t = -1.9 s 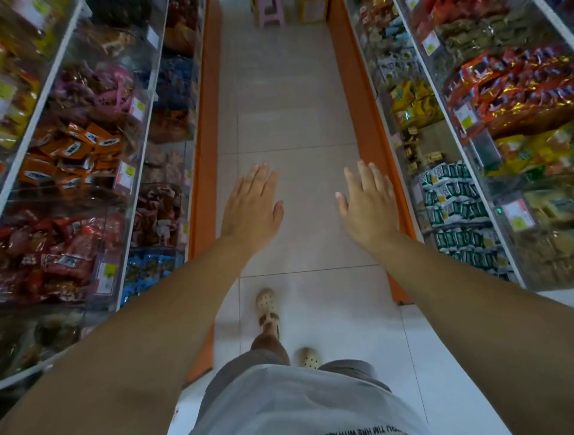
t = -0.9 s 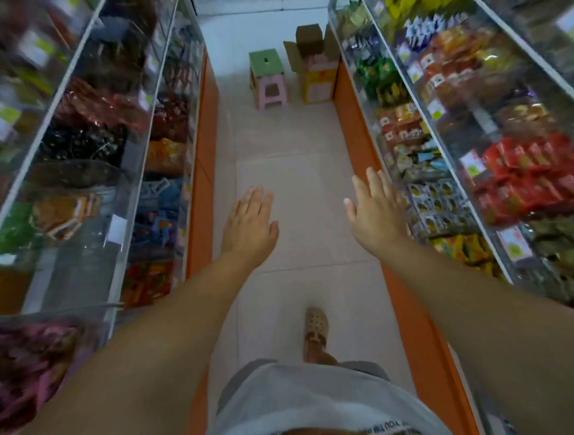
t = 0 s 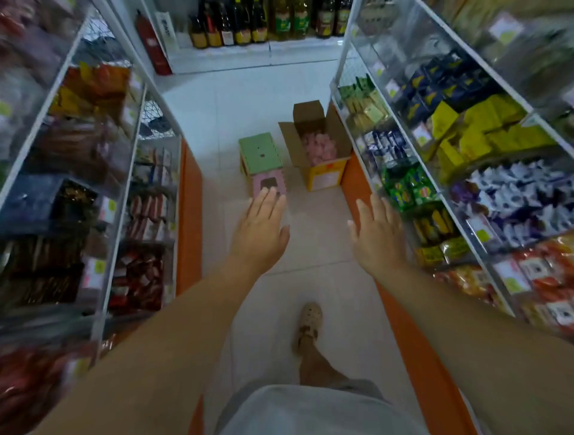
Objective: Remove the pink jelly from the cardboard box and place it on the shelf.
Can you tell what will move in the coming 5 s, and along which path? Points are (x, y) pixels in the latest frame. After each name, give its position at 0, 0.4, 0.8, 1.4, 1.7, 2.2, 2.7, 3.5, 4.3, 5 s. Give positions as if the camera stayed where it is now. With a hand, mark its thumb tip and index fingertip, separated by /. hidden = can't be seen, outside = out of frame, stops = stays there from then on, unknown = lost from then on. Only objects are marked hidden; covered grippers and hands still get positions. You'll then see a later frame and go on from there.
left hand: (286, 224)/(280, 193) (278, 111)/(274, 88) (277, 59)/(279, 40) (305, 35)/(313, 24) (322, 38)/(332, 30) (316, 58)/(323, 64) (315, 105)/(325, 103) (305, 118)/(314, 117) (307, 145)/(316, 145) (309, 147)/(316, 146)
right hand: (352, 221)/(362, 198) (322, 109)/(330, 97) (312, 63)/(322, 57) (330, 51)/(339, 54) (335, 55)/(347, 56) (328, 79)/(339, 84) (321, 125)/(336, 125) (316, 136)/(328, 137) (307, 153)/(323, 148) (311, 150)/(319, 149)

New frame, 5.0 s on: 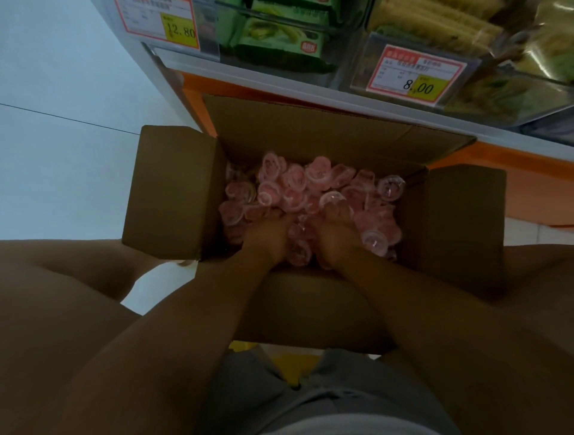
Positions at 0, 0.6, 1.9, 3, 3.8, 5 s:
left hand: (302, 239)/(297, 211) (287, 221)/(289, 212) unknown
right hand: (315, 237)/(309, 208) (323, 222)/(328, 204) unknown

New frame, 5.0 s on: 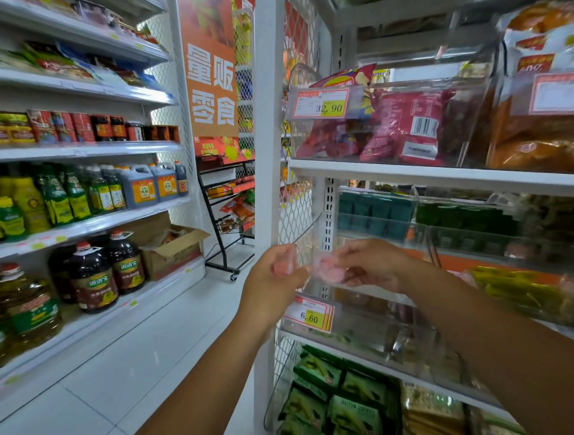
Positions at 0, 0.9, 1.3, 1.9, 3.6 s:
handful of pink jelly cups: (309, 267) (301, 276) (353, 283) (366, 332) (375, 334)
left hand: (312, 265)/(299, 246) (303, 274)/(296, 268) (316, 270)/(311, 260) (308, 279)/(311, 263) (335, 297)/(333, 275)
right hand: (331, 266)/(330, 263) (323, 263)/(317, 268) (349, 277)/(348, 274) (366, 320)/(362, 319) (403, 332)/(389, 324)

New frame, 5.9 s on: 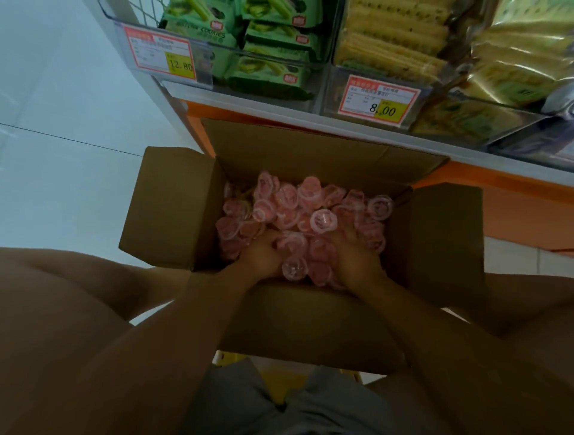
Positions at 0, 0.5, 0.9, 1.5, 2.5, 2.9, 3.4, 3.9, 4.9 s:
handful of pink jelly cups: (303, 247) (313, 246) (313, 234) (305, 226) (212, 88) hidden hidden hidden hidden
left hand: (295, 245)/(288, 238) (302, 241)/(307, 235) (320, 243)/(305, 219) (308, 233)/(293, 211) (207, 84)/(179, 36) unknown
right hand: (328, 253)/(320, 232) (330, 255)/(328, 231) (328, 254)/(327, 230) (316, 245)/(314, 216) (259, 54)/(245, 86) unknown

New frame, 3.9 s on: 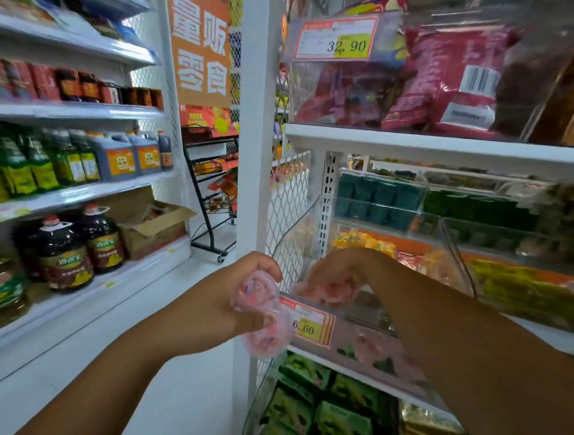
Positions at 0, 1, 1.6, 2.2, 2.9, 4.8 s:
handful of pink jelly cups: (262, 313) (262, 323) (301, 274) (285, 274) (387, 272) hidden
left hand: (275, 318)/(281, 275) (277, 332)/(281, 289) (316, 272)/(297, 244) (295, 273)/(288, 253) (323, 294)/(318, 266) outside
right hand: (308, 292)/(308, 296) (341, 305)/(322, 294) (331, 289)/(310, 276) (376, 313)/(372, 305) (385, 271)/(369, 261) outside

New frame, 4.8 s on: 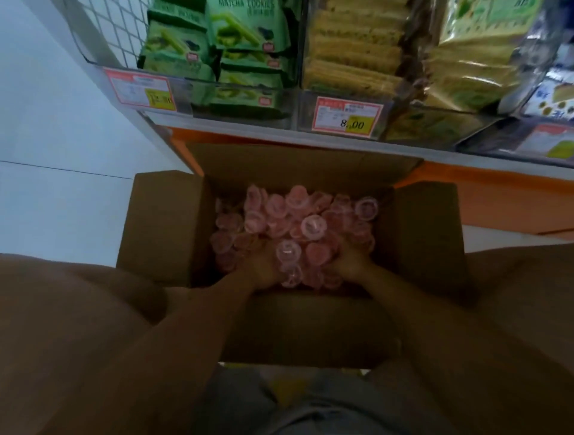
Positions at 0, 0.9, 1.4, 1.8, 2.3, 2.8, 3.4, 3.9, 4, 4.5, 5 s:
handful of pink jelly cups: (300, 256) (301, 269) (301, 265) (299, 246) (264, 180) hidden hidden hidden hidden hidden hidden
left hand: (289, 273)/(276, 241) (303, 273)/(293, 258) (294, 273)/(303, 257) (306, 247)/(304, 253) (269, 186)/(263, 172) unknown
right hand: (310, 264)/(324, 230) (302, 265)/(304, 244) (307, 274)/(304, 251) (299, 264)/(295, 222) (287, 194)/(288, 175) unknown

